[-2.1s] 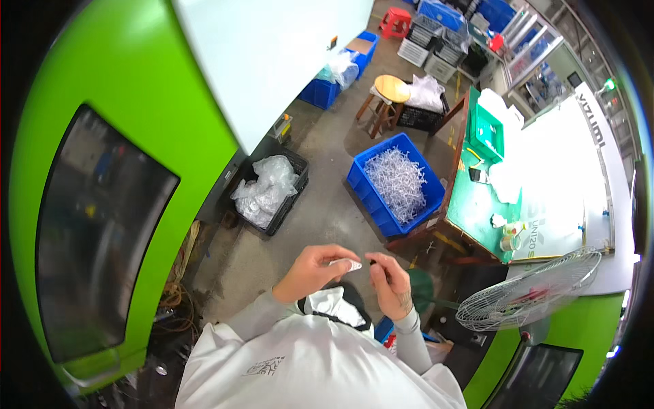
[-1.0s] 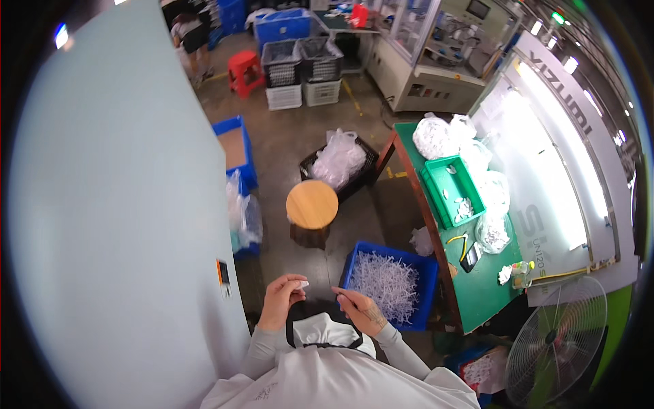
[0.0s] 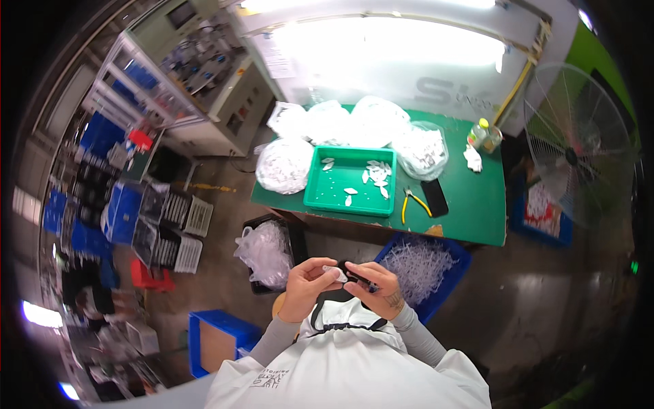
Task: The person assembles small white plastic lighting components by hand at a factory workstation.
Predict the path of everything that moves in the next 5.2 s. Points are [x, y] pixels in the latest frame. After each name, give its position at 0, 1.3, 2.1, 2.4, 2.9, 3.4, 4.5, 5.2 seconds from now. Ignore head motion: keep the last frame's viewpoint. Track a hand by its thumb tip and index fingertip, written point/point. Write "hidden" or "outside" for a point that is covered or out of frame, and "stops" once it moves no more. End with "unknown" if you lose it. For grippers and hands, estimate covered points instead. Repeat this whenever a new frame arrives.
black pen-shaped trimming tool: [358, 278] [358, 201] [318, 150] [320, 147] [315, 147] [310, 154] [310, 150] [319, 151]
white diamond-shaped plastic part: [336, 274] [346, 196] [300, 145] [303, 141] [297, 144] [293, 152] [292, 144] [303, 147]
left hand: [334, 272]/[334, 263] [342, 191]/[346, 190] [299, 146]/[302, 141] [302, 142]/[305, 138] [296, 146]/[297, 141] [291, 154]/[293, 148] [291, 144]/[292, 143] [298, 149]/[299, 144]
right hand: [347, 288]/[348, 264] [351, 206]/[360, 188] [311, 163]/[313, 140] [315, 159]/[315, 136] [311, 157]/[308, 135] [305, 165]/[304, 142] [306, 157]/[303, 138] [310, 156]/[317, 145]

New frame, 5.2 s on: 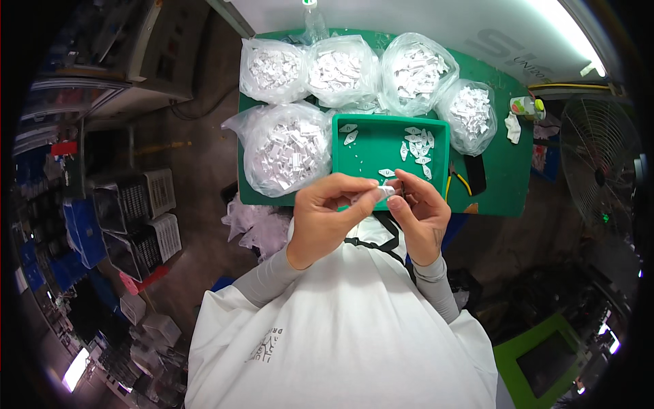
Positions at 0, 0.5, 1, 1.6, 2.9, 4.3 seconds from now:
black pen-shaped trimming tool: [403, 191] [424, 175] [385, 173] [433, 193] [409, 206] [412, 209]
white diamond-shaped plastic part: [386, 172] [386, 172] [377, 173] [390, 178] [375, 194] [376, 197]
white diamond-shaped plastic part: [386, 187] [386, 187] [359, 190] hidden hidden [364, 177]
left hand: [370, 195]/[369, 183] [344, 107]/[335, 95] [363, 173]/[362, 169] [383, 193]/[385, 169] [376, 197]/[385, 187] [375, 200]/[385, 190]
right hand: [387, 200]/[395, 174] [412, 173]/[414, 163] [375, 179]/[379, 170] [397, 196]/[416, 162] [388, 212]/[402, 189] [392, 210]/[403, 189]

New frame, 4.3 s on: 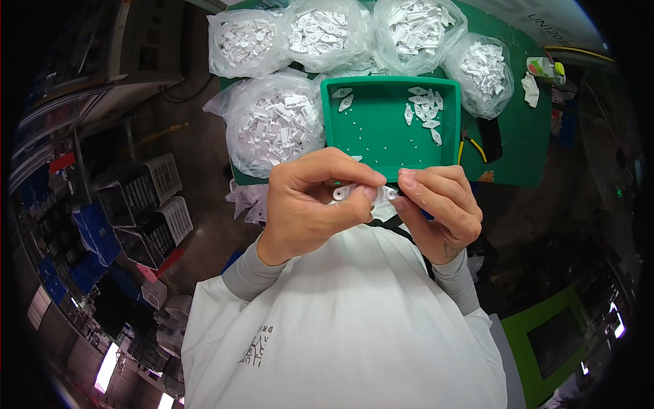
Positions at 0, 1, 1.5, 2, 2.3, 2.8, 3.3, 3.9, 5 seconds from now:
black pen-shaped trimming tool: [413, 202] [429, 182] [426, 162] [423, 184] [425, 186] [419, 181] [427, 142] [419, 154] [430, 185]
white diamond-shaped plastic part: [365, 193] [384, 170] [377, 156] [388, 169] [388, 168] [385, 160] hidden hidden hidden
white diamond-shaped plastic part: [355, 158] [355, 158] [355, 158] [355, 158] [355, 158] [355, 158] [355, 158] [376, 148] [404, 188]
left hand: [366, 192]/[377, 181] [377, 178]/[377, 162] [367, 158]/[367, 148] [375, 169]/[378, 157] [375, 170]/[379, 158] [374, 160]/[377, 148] [349, 101]/[346, 81] [384, 154]/[384, 145] [380, 189]/[393, 174]
right hand: [389, 200]/[401, 180] [394, 179]/[399, 158] [410, 158]/[407, 139] [394, 176]/[407, 153] [395, 174]/[407, 154] [391, 171]/[404, 152] [426, 142]/[424, 128] [413, 158]/[414, 140] [419, 192]/[424, 163]

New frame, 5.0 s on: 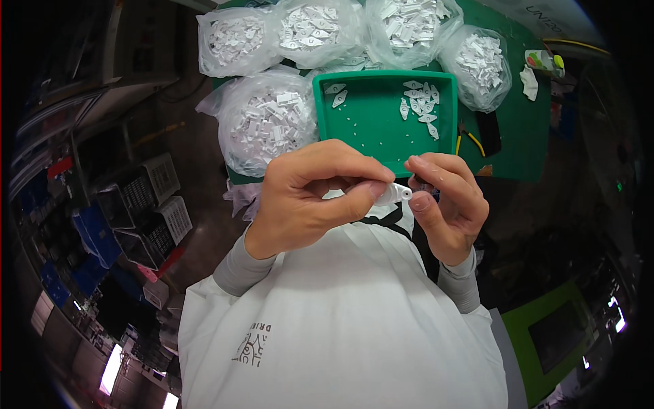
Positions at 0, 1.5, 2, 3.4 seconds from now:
black pen-shaped trimming tool: [423, 185] [414, 200] [422, 196] [401, 132]
white diamond-shaped plastic part: [390, 193] [386, 203] [394, 194] [357, 96]
left hand: [371, 190]/[384, 175] [364, 202]/[376, 191] [377, 201]/[383, 183] [356, 132]/[351, 112]
right hand: [412, 192]/[417, 163] [393, 204]/[407, 186] [409, 188]/[418, 173] [377, 133]/[378, 125]

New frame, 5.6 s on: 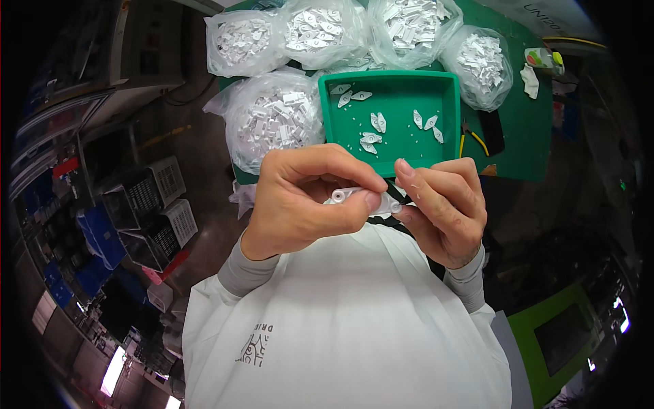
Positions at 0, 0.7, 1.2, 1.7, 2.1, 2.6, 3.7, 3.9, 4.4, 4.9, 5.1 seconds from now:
black pen-shaped trimming tool: [398, 193] [404, 215] [427, 186] [430, 152] [423, 152] [452, 144] [418, 151] [416, 143] [408, 136] [405, 138] [403, 140]
white diamond-shaped plastic part: [366, 201] [370, 223] [396, 198] [405, 165] [402, 159] hidden hidden hidden hidden hidden hidden
white diamond-shaped plastic part: hidden hidden hidden hidden hidden hidden [393, 149] [394, 144] [376, 142] [375, 146] [369, 144]
left hand: [368, 202]/[378, 186] [362, 227]/[367, 210] [393, 206]/[388, 188] [399, 171]/[394, 156] [398, 165]/[391, 152] [322, 59]/[312, 50] [389, 149]/[390, 141] [387, 148]/[386, 138] [374, 153]/[369, 140] stops
right hand: [389, 214]/[396, 171] [386, 216]/[396, 188] [409, 184]/[423, 156] [416, 154]/[423, 120] [408, 155]/[411, 123] [440, 140]/[435, 128] [403, 161]/[400, 140] [403, 150]/[397, 132] [394, 147]/[389, 134] [389, 152]/[385, 136] [386, 156]/[381, 137]

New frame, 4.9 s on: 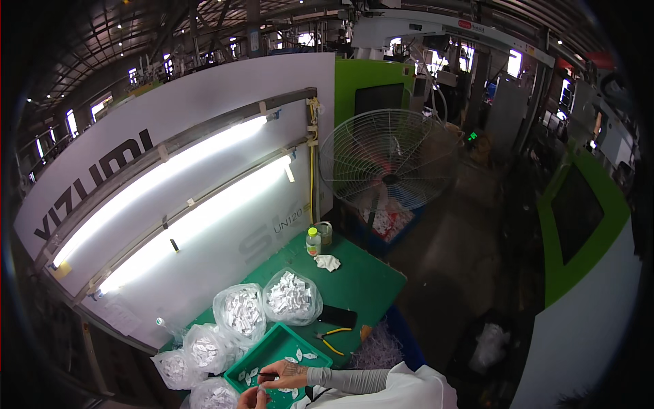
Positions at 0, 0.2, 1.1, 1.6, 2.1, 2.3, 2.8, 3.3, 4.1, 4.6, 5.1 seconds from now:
left hand: [262, 392]/[260, 389] [261, 393]/[258, 388] [257, 391]/[253, 386] [259, 389]/[255, 383] [260, 387]/[256, 382] [260, 389]/[256, 383] [267, 389]/[262, 381] [255, 393]/[253, 386] [263, 391]/[260, 381] [250, 395]/[247, 390] [253, 398]/[250, 395]
right hand: [263, 386]/[262, 382] [261, 389]/[260, 383] [258, 384]/[258, 382] [261, 384]/[261, 379] [264, 382]/[264, 378] [262, 383]/[261, 379] [268, 385]/[268, 383] [265, 389]/[260, 381] [274, 377]/[257, 367] [271, 381]/[251, 365] [270, 391]/[248, 376]

